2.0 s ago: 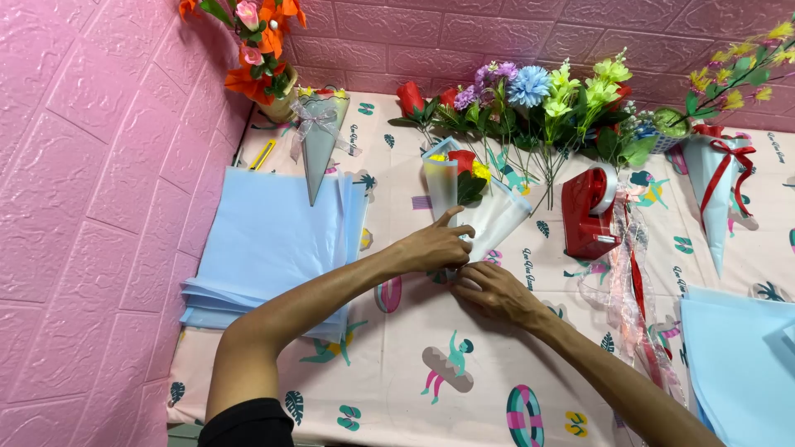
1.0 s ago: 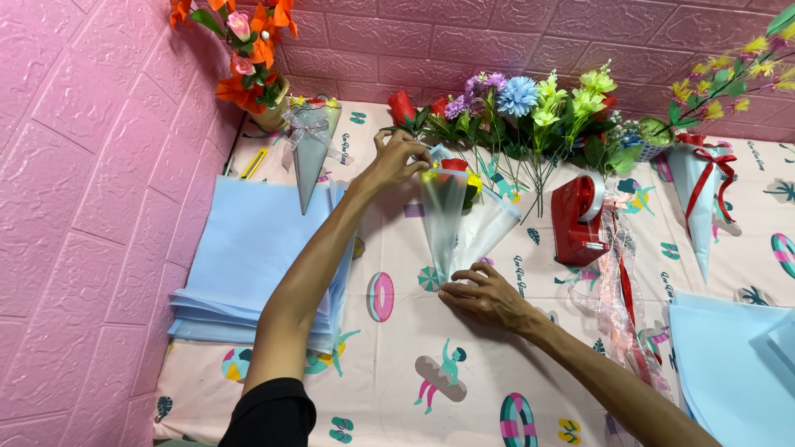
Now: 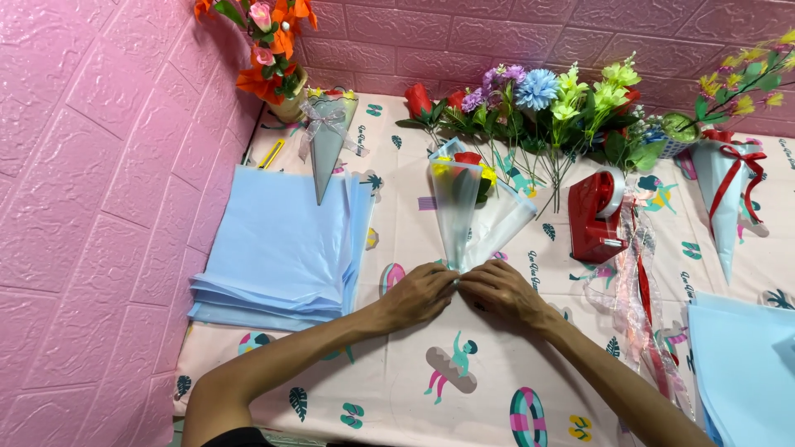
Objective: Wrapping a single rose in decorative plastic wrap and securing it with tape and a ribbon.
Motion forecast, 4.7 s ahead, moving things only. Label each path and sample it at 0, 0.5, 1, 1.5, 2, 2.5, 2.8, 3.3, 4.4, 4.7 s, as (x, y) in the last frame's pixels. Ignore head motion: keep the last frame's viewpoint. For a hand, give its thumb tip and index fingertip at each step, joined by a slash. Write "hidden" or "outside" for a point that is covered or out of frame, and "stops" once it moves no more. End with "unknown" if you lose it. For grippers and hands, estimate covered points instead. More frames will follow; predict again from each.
left hand: (451, 296)/(463, 274) (452, 303)/(463, 287) stops
right hand: (468, 293)/(458, 288) (471, 273)/(463, 274) (459, 268)/(456, 269) (472, 250)/(475, 250) (483, 233)/(477, 236) (495, 211)/(495, 216) (492, 193)/(484, 187) (507, 190)/(503, 185) (468, 178)/(470, 176) (470, 178)/(464, 163)

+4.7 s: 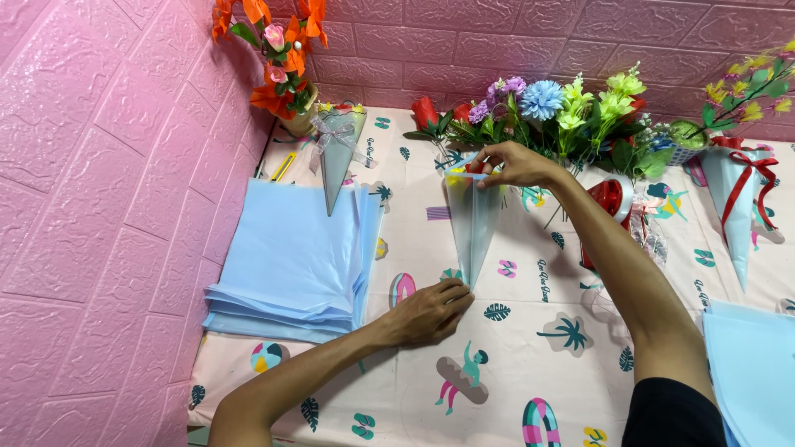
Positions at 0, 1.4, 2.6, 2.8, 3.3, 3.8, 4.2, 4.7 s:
left hand: (460, 315)/(473, 300) (460, 316)/(471, 302) (459, 319)/(472, 305) (459, 318)/(472, 304) (458, 320)/(471, 306) (458, 320)/(473, 307) (460, 321)/(474, 308) (457, 276)/(467, 272)
right hand: (477, 188)/(471, 173) (470, 183)/(475, 182) (473, 192)/(471, 188) (474, 190)/(471, 186) (468, 189)/(469, 182) (468, 189)/(473, 187) (467, 184)/(477, 184) (472, 171)/(481, 172)

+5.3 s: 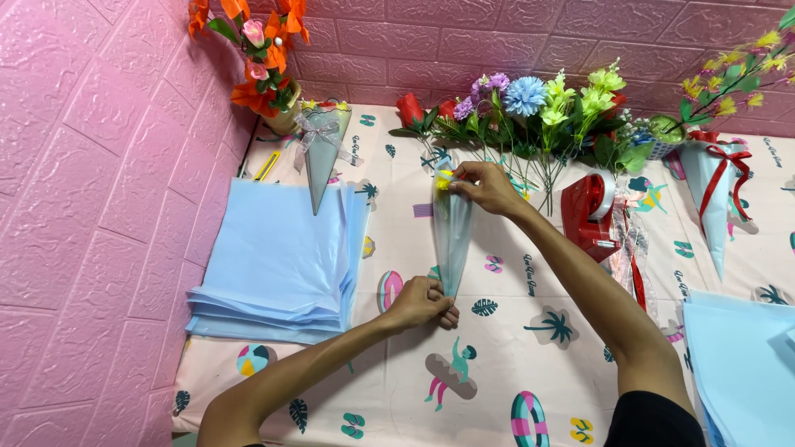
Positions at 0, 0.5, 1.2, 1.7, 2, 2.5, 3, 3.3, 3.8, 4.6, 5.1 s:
left hand: (453, 304)/(452, 302) (446, 242)/(441, 216) (440, 202)/(452, 176) (445, 205)/(458, 169) (445, 201)/(451, 160) (446, 290)/(435, 281) (455, 301)/(447, 298) (451, 302)/(445, 308) (447, 301)/(452, 310) (455, 299)/(452, 312) (457, 300)/(448, 313)
right hand: (449, 186)/(451, 183) (456, 189)/(463, 165) (442, 195)/(459, 181) (453, 210)/(449, 202) (453, 206)/(449, 197) (467, 189)/(466, 186) (466, 189)/(465, 185) (460, 191)/(464, 191) (456, 189)/(463, 191) (462, 180)/(467, 184) (457, 188)/(465, 191)

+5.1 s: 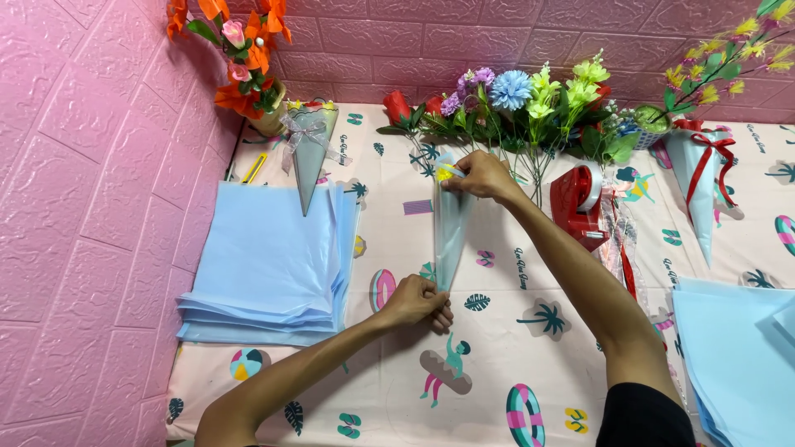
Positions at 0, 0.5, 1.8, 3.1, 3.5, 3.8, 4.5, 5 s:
red rose in translucent plastic cone wrap: (450, 223) (443, 229) (442, 236) (441, 235) (441, 237) (441, 237) (442, 236) (443, 227)
left hand: (449, 297)/(440, 309) (450, 310)/(441, 322) (436, 219)/(429, 176) (431, 203)/(440, 175) (428, 207)/(432, 185) (432, 202)/(434, 189) (420, 197)/(411, 200) (437, 291)/(431, 283)
right hand: (446, 184)/(455, 187) (437, 189)/(447, 191) (433, 190)/(447, 189) (438, 195)/(441, 192) (435, 197)/(441, 194) (442, 202)/(444, 196) (441, 198)/(443, 194) (440, 188)/(448, 187)

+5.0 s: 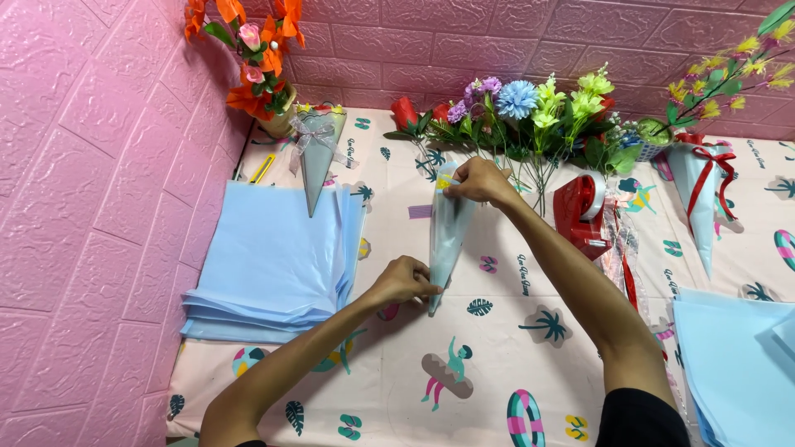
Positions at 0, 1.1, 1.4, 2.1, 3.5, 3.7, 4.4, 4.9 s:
left hand: (441, 293)/(435, 286) (437, 293)/(450, 289) (439, 294)/(453, 292) (447, 293)/(450, 298) (438, 210)/(449, 177) (438, 212)/(449, 177) (427, 212)/(447, 179) (427, 212)/(446, 179)
right hand: (446, 192)/(454, 192) (458, 190)/(463, 190) (458, 188)/(464, 189) (453, 190)/(460, 191) (442, 206)/(448, 203) (439, 208)/(444, 199) (601, 214)/(607, 214) (595, 235)/(595, 233)

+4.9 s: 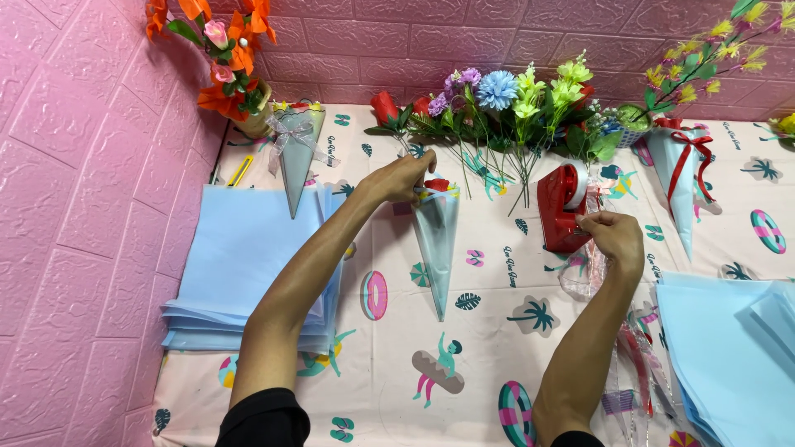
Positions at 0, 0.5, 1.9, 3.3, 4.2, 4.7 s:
left hand: (412, 208)/(429, 173) (410, 207)/(427, 175) (414, 208)/(431, 172) (418, 201)/(423, 169) (419, 183)/(421, 169) (422, 161)/(421, 148)
right hand: (580, 223)/(580, 222) (584, 231)/(600, 223) (448, 203)/(466, 152) (431, 203)/(429, 152) (431, 210)/(427, 153) (431, 209)/(422, 155)

